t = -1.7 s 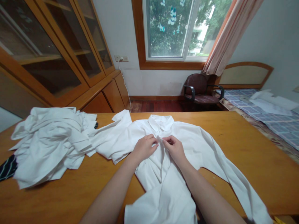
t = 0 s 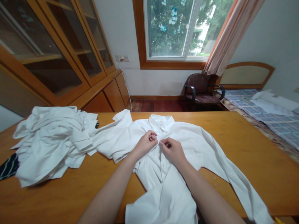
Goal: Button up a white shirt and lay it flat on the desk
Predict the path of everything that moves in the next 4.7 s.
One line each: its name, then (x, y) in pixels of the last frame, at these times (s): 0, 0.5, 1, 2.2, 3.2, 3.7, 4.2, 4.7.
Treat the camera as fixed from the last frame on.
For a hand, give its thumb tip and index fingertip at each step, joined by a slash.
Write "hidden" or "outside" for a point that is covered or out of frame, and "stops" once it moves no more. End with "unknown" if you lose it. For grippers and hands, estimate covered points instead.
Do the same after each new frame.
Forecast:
left hand: (157, 142)/(157, 137) (158, 145)/(160, 141) (157, 144)/(160, 144) (156, 144)/(160, 143) (157, 142)/(159, 136) stops
right hand: (162, 144)/(161, 145) (164, 141)/(163, 143) (164, 141)/(164, 142) (165, 141)/(164, 142) (162, 143)/(161, 144) (162, 144)/(161, 145) (164, 141)/(163, 139) (163, 141)/(163, 139)

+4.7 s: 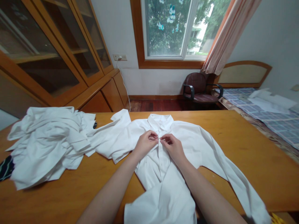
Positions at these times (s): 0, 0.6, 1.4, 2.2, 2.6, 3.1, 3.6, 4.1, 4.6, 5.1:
left hand: (158, 141)/(157, 137) (158, 141)/(157, 142) stops

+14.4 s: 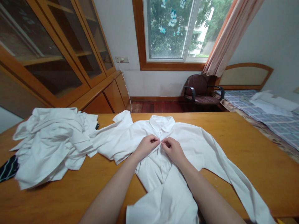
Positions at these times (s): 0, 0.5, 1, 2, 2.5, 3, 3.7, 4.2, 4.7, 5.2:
white long-sleeved collared shirt: (163, 159) (163, 160) (163, 159) (163, 159) (163, 159) (163, 159) (163, 159) (164, 160) (163, 158) (160, 154)
left hand: (160, 142)/(160, 143) (159, 142)/(160, 143) (160, 142)/(160, 143) (159, 141)/(159, 143) (159, 142)/(159, 143) (159, 141)/(159, 143) (159, 139)/(159, 143) (158, 138)/(160, 135) (137, 146)/(141, 142) (135, 149)/(135, 149)
right hand: (163, 144)/(162, 146) (162, 145)/(163, 145) (163, 145)/(162, 144) (164, 142)/(164, 146) (162, 144)/(162, 145) (163, 143)/(162, 144) (168, 139)/(166, 141) (175, 153)/(173, 144) (177, 149)/(175, 140) (177, 139)/(174, 135)

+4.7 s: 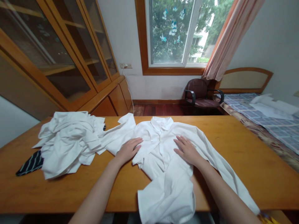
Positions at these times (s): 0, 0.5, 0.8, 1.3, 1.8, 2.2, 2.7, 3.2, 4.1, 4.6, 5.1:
white long-sleeved collared shirt: (163, 157) (160, 153) (160, 153) (159, 153) (158, 155) (161, 154) (162, 154) (161, 150) stops
left hand: (140, 146)/(143, 142) (137, 148)/(138, 148) (137, 154)/(136, 153) (150, 145)/(150, 129) (138, 143)/(140, 138) (134, 146)/(136, 138) (146, 151)/(151, 143) (144, 144)/(151, 137) (144, 144)/(150, 135) (145, 142)/(145, 140) (141, 176)/(145, 163)
right hand: (176, 149)/(174, 141) (176, 140)/(173, 137) (176, 140)/(173, 136) (172, 142)/(169, 136) (165, 160)/(164, 160) (181, 158)/(192, 164) (179, 146)/(178, 143) (178, 142)/(174, 134) (178, 156)/(185, 170) (173, 155)/(175, 155) (171, 147)/(169, 146)

